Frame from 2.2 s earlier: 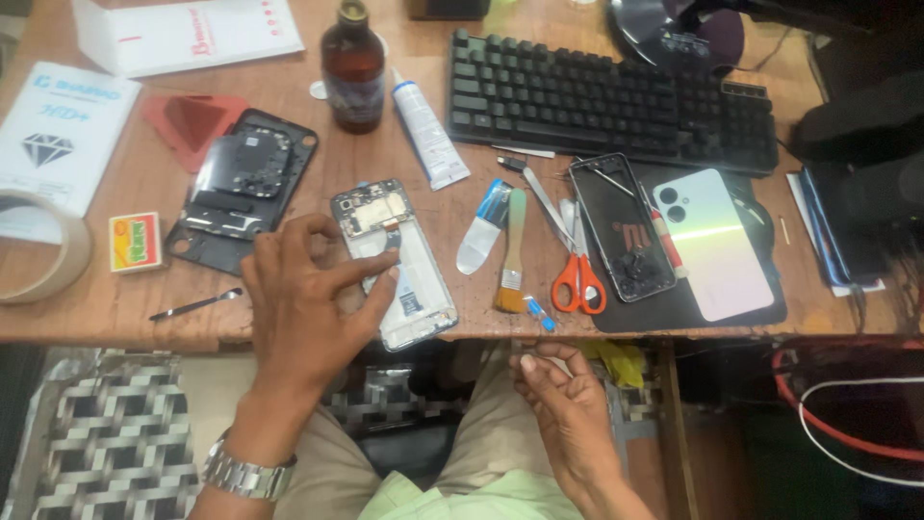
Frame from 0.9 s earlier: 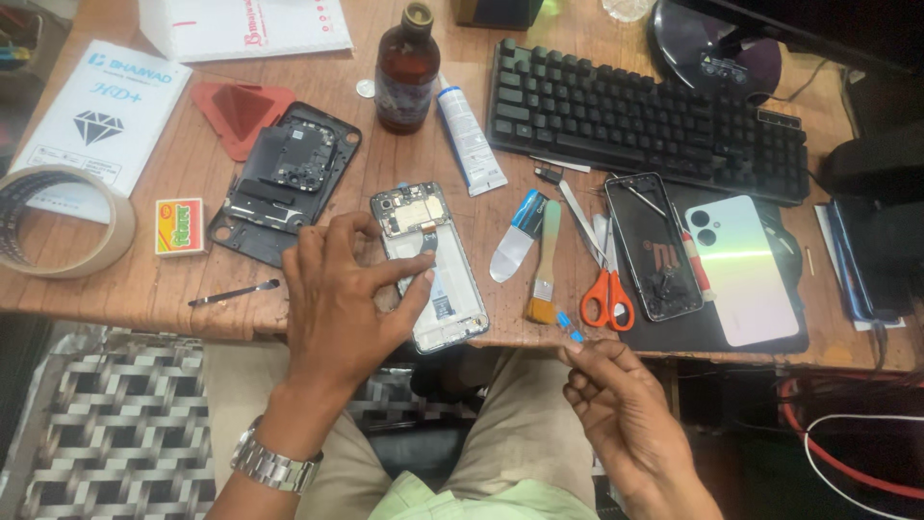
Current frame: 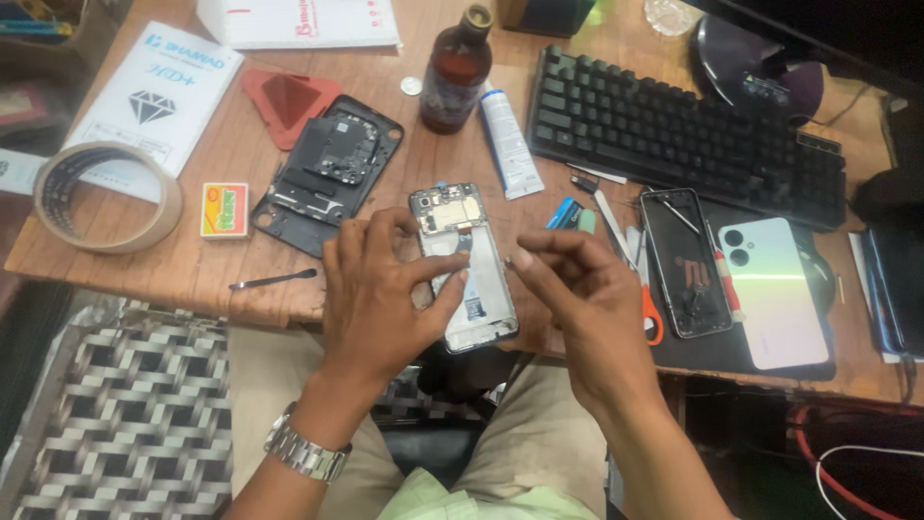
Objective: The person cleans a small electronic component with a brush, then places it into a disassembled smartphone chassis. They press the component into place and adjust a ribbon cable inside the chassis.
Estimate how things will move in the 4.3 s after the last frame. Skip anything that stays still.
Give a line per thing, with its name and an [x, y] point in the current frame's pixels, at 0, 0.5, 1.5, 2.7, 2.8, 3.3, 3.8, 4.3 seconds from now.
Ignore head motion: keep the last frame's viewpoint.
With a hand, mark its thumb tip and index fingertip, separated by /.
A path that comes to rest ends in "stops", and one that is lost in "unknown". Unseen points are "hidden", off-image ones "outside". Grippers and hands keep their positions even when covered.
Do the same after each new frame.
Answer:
tiny electronic component: [507, 261] [480, 257] [477, 256] [481, 284] [480, 285] [480, 285] [494, 285] [480, 279]
left hand: [460, 281]/[460, 260] [457, 278]/[459, 260] [454, 277]/[457, 259] [459, 276]/[451, 247] [460, 277]/[451, 248] [461, 277]/[452, 250] [460, 278]/[451, 251] [458, 276]/[444, 241]
right hand: [522, 265]/[525, 246] [489, 254]/[492, 243] [486, 252]/[491, 238] [490, 291]/[504, 260] [487, 291]/[503, 258] [487, 291]/[505, 261] [507, 288]/[513, 265] [490, 279]/[505, 256]

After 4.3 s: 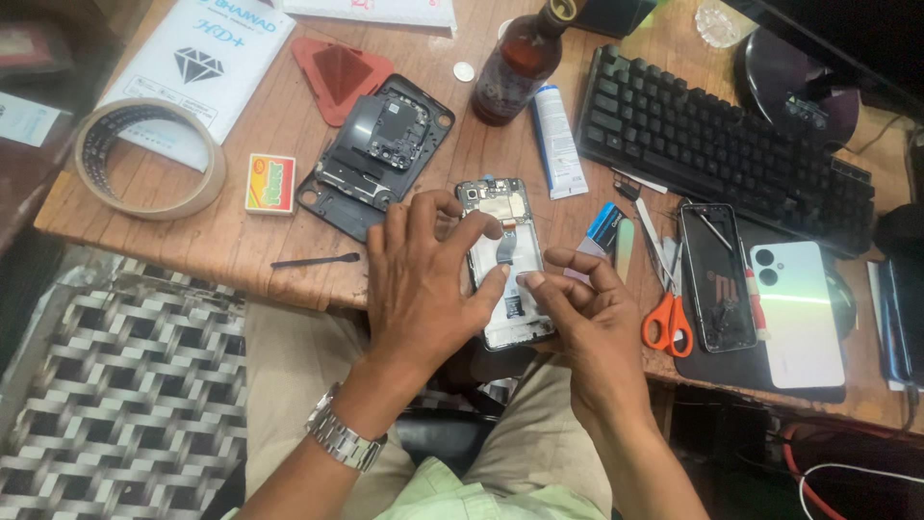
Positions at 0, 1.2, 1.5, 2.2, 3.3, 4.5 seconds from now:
left hand: [501, 273]/[491, 237] [498, 279]/[503, 260] stops
right hand: [534, 279]/[547, 256] [527, 276]/[547, 247] [536, 279]/[552, 248] [554, 285]/[557, 263] [562, 306]/[544, 280] [551, 331]/[520, 285]

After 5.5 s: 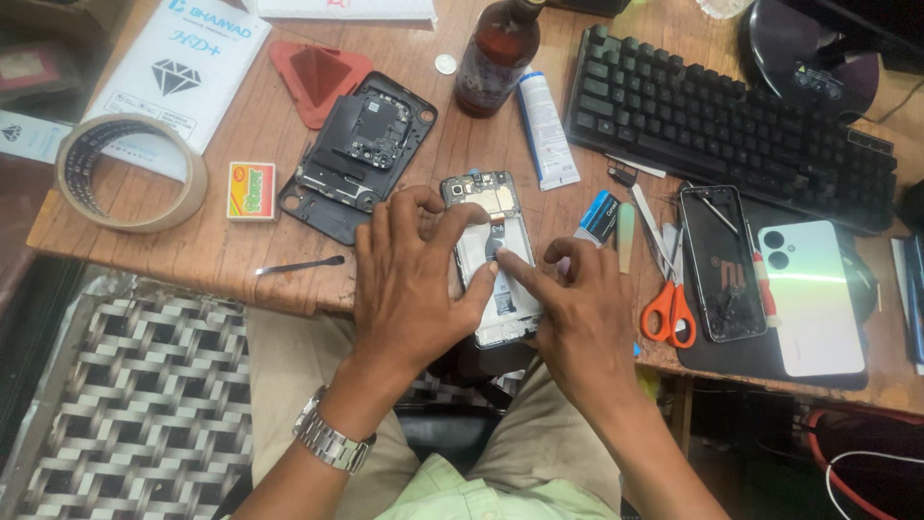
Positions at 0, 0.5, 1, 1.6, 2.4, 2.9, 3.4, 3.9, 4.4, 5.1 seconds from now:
disassembled smartphone chassis: [492, 259] [490, 259] [490, 259] [492, 260] [491, 263] [491, 262] [491, 261] [488, 264] [490, 265] [514, 302]
left hand: [489, 271]/[475, 215] [487, 272]/[472, 216] [486, 271]/[475, 221] [488, 272]/[470, 213] [485, 278]/[472, 200] [483, 278]/[466, 199] [485, 276]/[470, 203] [484, 277]/[469, 204] [453, 258]/[453, 204] [460, 317]/[470, 292]
right hand: [556, 306]/[503, 253] [549, 281]/[506, 231] [541, 332]/[502, 275] [555, 332]/[511, 291] [545, 293]/[498, 240] [544, 292]/[497, 238] [545, 292]/[498, 237] [529, 265]/[536, 223] [503, 351]/[501, 319] [535, 382]/[541, 361]

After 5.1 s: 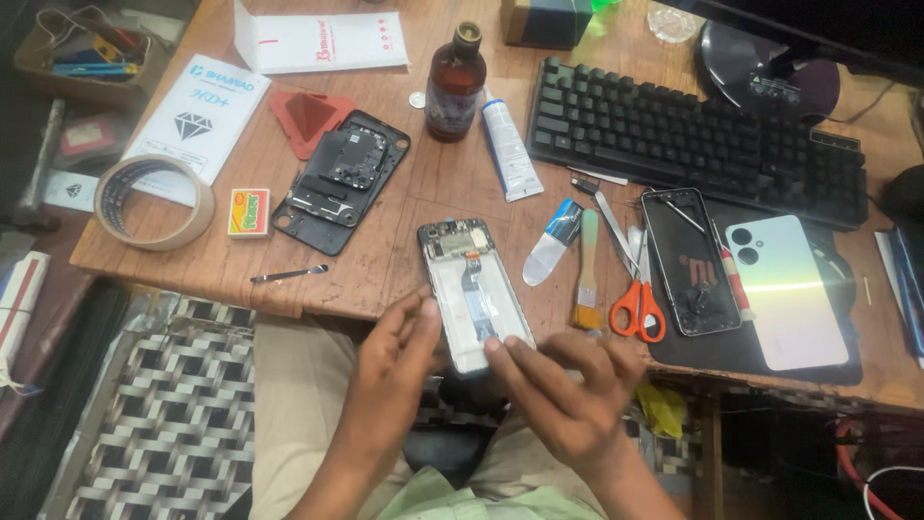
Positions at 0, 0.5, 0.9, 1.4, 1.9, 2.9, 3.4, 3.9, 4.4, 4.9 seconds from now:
disassembled smartphone chassis: [475, 296] [473, 350] [468, 366] [476, 364] [470, 356] [465, 351] [470, 359] [475, 362] stops
left hand: [427, 311]/[444, 294] [450, 289]/[447, 278] [448, 309]/[443, 290] [459, 310]/[454, 293] [456, 311]/[448, 291] [449, 309]/[433, 293] [454, 313]/[443, 296] [458, 316]/[447, 299] [467, 317]/[455, 300] [468, 317]/[455, 302]
right hand: [495, 366]/[495, 344] [495, 441]/[490, 430] [534, 461]/[533, 401] [500, 409]/[498, 370] [481, 398]/[480, 352] [482, 373]/[477, 336] [492, 371]/[483, 341] [490, 366]/[483, 341] [495, 359]/[521, 341] [495, 347]/[500, 331]

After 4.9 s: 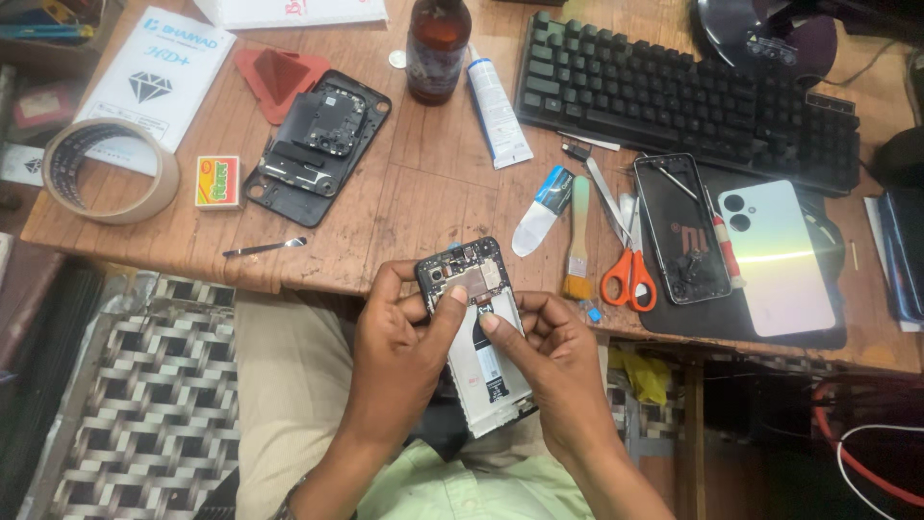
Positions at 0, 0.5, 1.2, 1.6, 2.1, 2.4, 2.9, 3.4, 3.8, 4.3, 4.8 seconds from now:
disassembled smartphone chassis: [475, 337] [478, 343] [481, 349] [483, 348] [484, 364] [488, 374] [491, 380] [489, 381] [489, 384] [490, 385] [485, 339]
left hand: [461, 292]/[448, 276] [464, 297]/[454, 273] [464, 299]/[455, 277] [466, 299]/[460, 279] [471, 316]/[465, 290] [478, 331]/[472, 303] [476, 325]/[483, 296] [474, 323]/[483, 293] [480, 328]/[483, 307] [488, 340]/[487, 310] [482, 289]/[484, 261]
right hand: [490, 323]/[495, 307] [491, 323]/[495, 321] [494, 329]/[497, 327] [496, 329]/[501, 329] [522, 317]/[514, 292] [520, 321]/[512, 301] [525, 321]/[518, 310] [518, 322]/[516, 308] [520, 325]/[516, 313] [517, 308]/[517, 308] [533, 282]/[530, 264]

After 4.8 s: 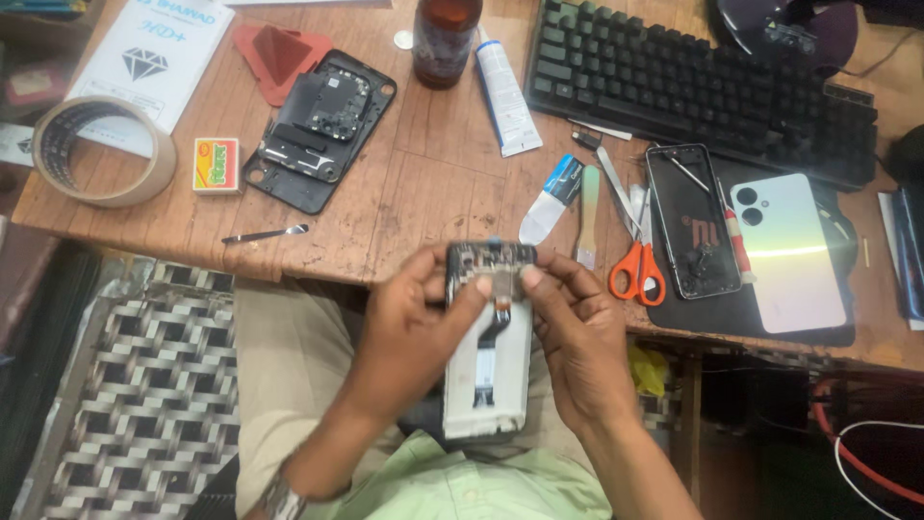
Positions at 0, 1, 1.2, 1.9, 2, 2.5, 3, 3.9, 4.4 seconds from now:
disassembled smartphone chassis: [488, 338] [474, 253] [476, 252] [481, 252] [479, 252] [484, 255] [482, 250] stops
left hand: [487, 288]/[488, 260] [464, 201]/[462, 180] [466, 204]/[464, 178] [473, 203]/[470, 177] [471, 202]/[469, 175] [475, 205]/[473, 176] [470, 208]/[465, 181] [466, 203]/[463, 178] [469, 199]/[465, 170]
right hand: [538, 281]/[534, 262] [530, 194]/[525, 168] [534, 192]/[523, 171] [530, 199]/[520, 177] [527, 198]/[520, 174] [521, 204]/[519, 177] [512, 201]/[516, 170] [501, 199]/[511, 164] [501, 197]/[511, 164]

